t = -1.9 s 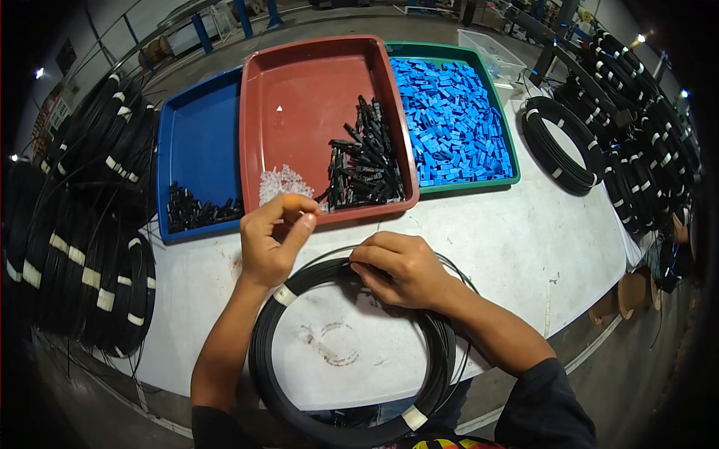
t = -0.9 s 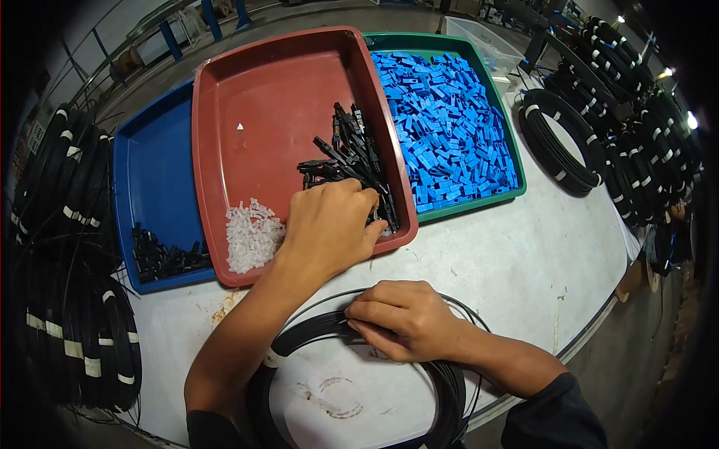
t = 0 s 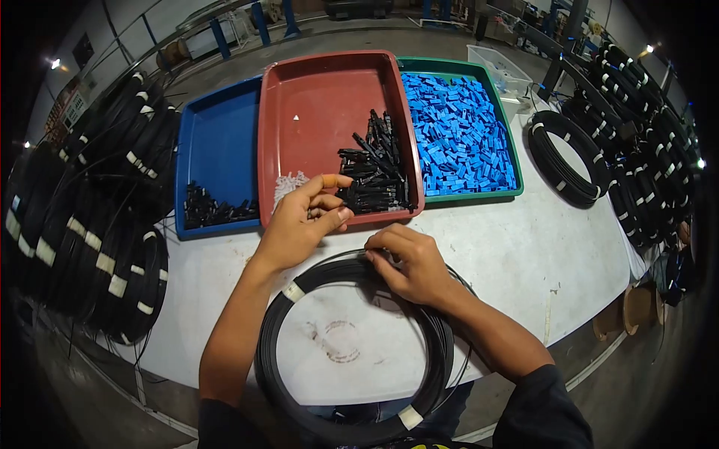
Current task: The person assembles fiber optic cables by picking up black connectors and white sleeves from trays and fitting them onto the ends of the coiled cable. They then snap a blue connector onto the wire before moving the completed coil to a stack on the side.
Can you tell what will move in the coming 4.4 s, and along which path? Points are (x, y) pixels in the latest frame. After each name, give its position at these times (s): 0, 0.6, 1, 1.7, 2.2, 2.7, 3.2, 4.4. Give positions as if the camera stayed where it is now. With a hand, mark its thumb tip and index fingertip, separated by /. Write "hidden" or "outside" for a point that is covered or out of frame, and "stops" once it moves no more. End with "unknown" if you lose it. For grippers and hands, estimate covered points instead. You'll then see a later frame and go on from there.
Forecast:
black connector body: hidden (358, 241) (351, 248) (341, 245) (351, 249) (354, 253) (355, 254) (345, 264)
left hand: (347, 211)/(347, 184) (342, 251)/(349, 237) (350, 259)/(351, 241) (340, 252)/(338, 235) (343, 255)/(343, 245) (344, 257)/(347, 251) (351, 261)/(351, 252) (350, 271)/(348, 257)
right hand: (372, 257)/(371, 249) (369, 262)/(368, 253) (368, 264)/(365, 254) (367, 262)/(364, 252) (374, 254)/(372, 246) (373, 254)/(372, 250) (372, 257)/(374, 254) (381, 267)/(387, 252)

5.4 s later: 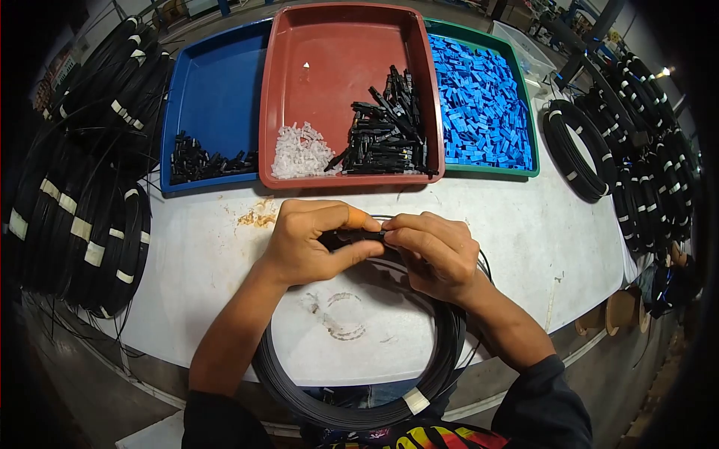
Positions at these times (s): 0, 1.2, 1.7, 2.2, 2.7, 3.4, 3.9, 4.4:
coil of black cable: (358, 328) (361, 328) (362, 328) (359, 328) (357, 328) (360, 328) (357, 327) (352, 308)
black connector body: (362, 236) (378, 231) (379, 232) (383, 234) (380, 228) (382, 228) (371, 240) (371, 238)
left hand: (373, 241)/(373, 224) (371, 243)/(363, 241) (373, 246)/(366, 243) (371, 245)/(367, 241) (367, 234)/(360, 186) (364, 233)/(350, 196) (306, 181)/(282, 144) (314, 155)/(322, 147)
right hand: (404, 252)/(394, 234) (388, 241)/(388, 227) (385, 246)/(386, 230) (389, 243)/(389, 232) (413, 229)/(390, 223) (408, 229)/(385, 220) (399, 247)/(374, 234) (403, 247)/(381, 230)

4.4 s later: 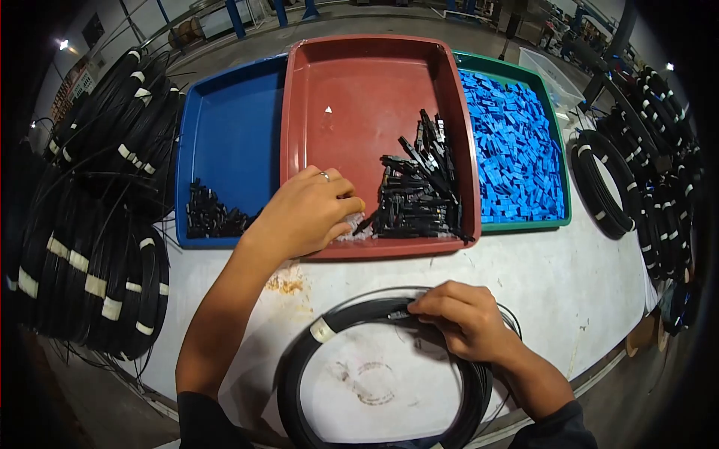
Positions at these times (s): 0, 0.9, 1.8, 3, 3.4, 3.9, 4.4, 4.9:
coil of black cable: (384, 384) (380, 374) (386, 389) (393, 403) stops
black connector body: (404, 314) (409, 314) (409, 313) (416, 305) (418, 304) (417, 304) (410, 325) (408, 328)
left hand: (342, 221)/(351, 212) (345, 210)/(355, 203) (343, 202)/(352, 198) (394, 311)/(389, 300) (395, 310)/(390, 303) (391, 306)/(390, 300) (390, 354)/(400, 320) (391, 349)/(397, 323)
right hand: (436, 320)/(415, 308) (433, 317)/(418, 305) (430, 315)/(418, 306) (432, 309)/(433, 301) (431, 311)/(433, 301) (429, 311)/(433, 304) (424, 324)/(424, 317) (422, 331)/(425, 324)

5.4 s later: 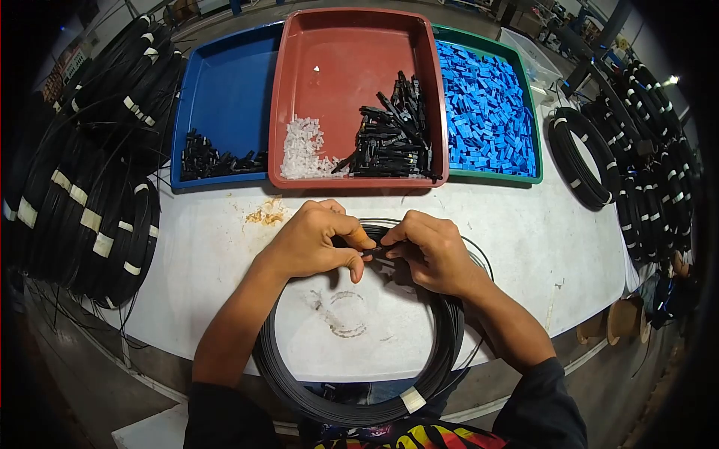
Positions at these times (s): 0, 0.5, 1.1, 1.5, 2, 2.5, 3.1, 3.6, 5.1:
coil of black cable: (358, 326) (368, 326) (367, 324) (390, 321) (407, 317) (404, 292) (408, 300) (369, 330) (356, 329)
left hand: (361, 269)/(367, 244) (359, 267)/(365, 245) (361, 270)/(366, 243) (358, 261)/(358, 230) (357, 225)/(359, 222) (484, 159)/(494, 148) (505, 120)/(510, 116) (385, 182)/(383, 170) (366, 253)/(359, 237)

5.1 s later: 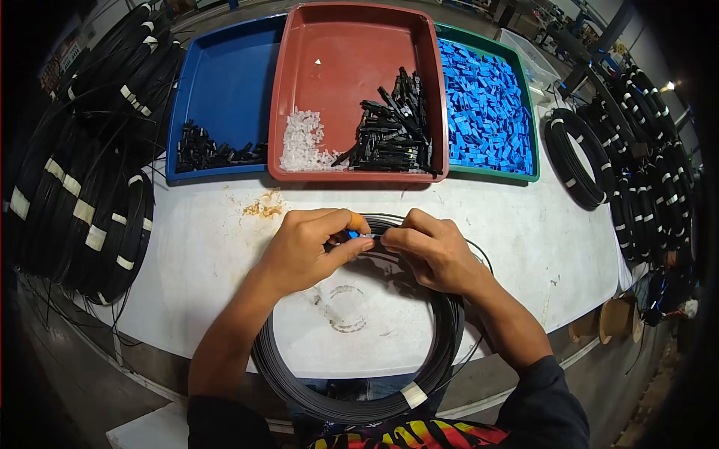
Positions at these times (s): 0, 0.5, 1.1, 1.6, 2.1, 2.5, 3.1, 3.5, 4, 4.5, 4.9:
black connector body: (375, 237) (377, 237) (376, 239) (375, 235) (380, 243) (382, 249) (383, 248) (383, 248) (380, 243) (381, 219) (376, 228)
blue connector housing: (353, 235) hidden hidden hidden (359, 239) (362, 246) (362, 243) (362, 243) (357, 238) (347, 218) (342, 210)
left hand: (368, 246)/(361, 230) (370, 245)/(363, 232) (371, 248)/(362, 233) (371, 244)/(360, 229) (378, 251)/(368, 237) (379, 260)/(368, 244) (378, 255)/(370, 242) (376, 255)/(370, 242) (374, 247)/(367, 236) (359, 222)/(354, 202) (346, 217)/(337, 202)
right hand: (398, 257)/(380, 237) (398, 262)/(379, 235) (403, 258)/(377, 233) (393, 252)/(378, 233) (386, 261)/(383, 246) (387, 267)/(387, 250) (385, 263)/(395, 251) (387, 263)/(391, 251) (384, 258)/(388, 244) (397, 230)/(401, 213) (397, 237)/(399, 223)

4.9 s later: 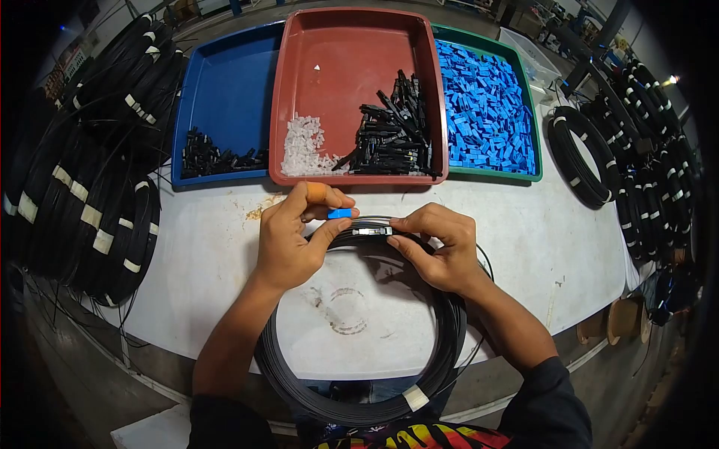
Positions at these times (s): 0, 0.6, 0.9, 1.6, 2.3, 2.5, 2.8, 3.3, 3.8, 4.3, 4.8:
black connector body: (374, 231) (376, 227) (381, 233) (381, 243) (383, 250) (384, 250) (383, 248) (379, 240) (382, 244) (379, 251) hidden
blue connector housing: (339, 213) (349, 224) (362, 235) (359, 246) (361, 252) (362, 252) (364, 249) hidden hidden hidden hidden
left hand: (344, 220)/(335, 205) (358, 234)/(344, 202) (366, 249)/(358, 225) (363, 253)/(352, 225) (368, 262)/(362, 222) (368, 260)/(362, 225) (370, 259)/(366, 227) (370, 252)/(364, 241) (372, 255)/(368, 247) stops
right hand: (395, 239)/(397, 226) (394, 237)/(396, 223) (396, 238)/(395, 224) (406, 248)/(400, 237) (398, 258)/(400, 248) (398, 257)/(401, 246) (398, 256)/(401, 247) (400, 257)/(396, 239) (390, 253)/(398, 246) (393, 256)/(391, 251) (392, 255)/(392, 249)

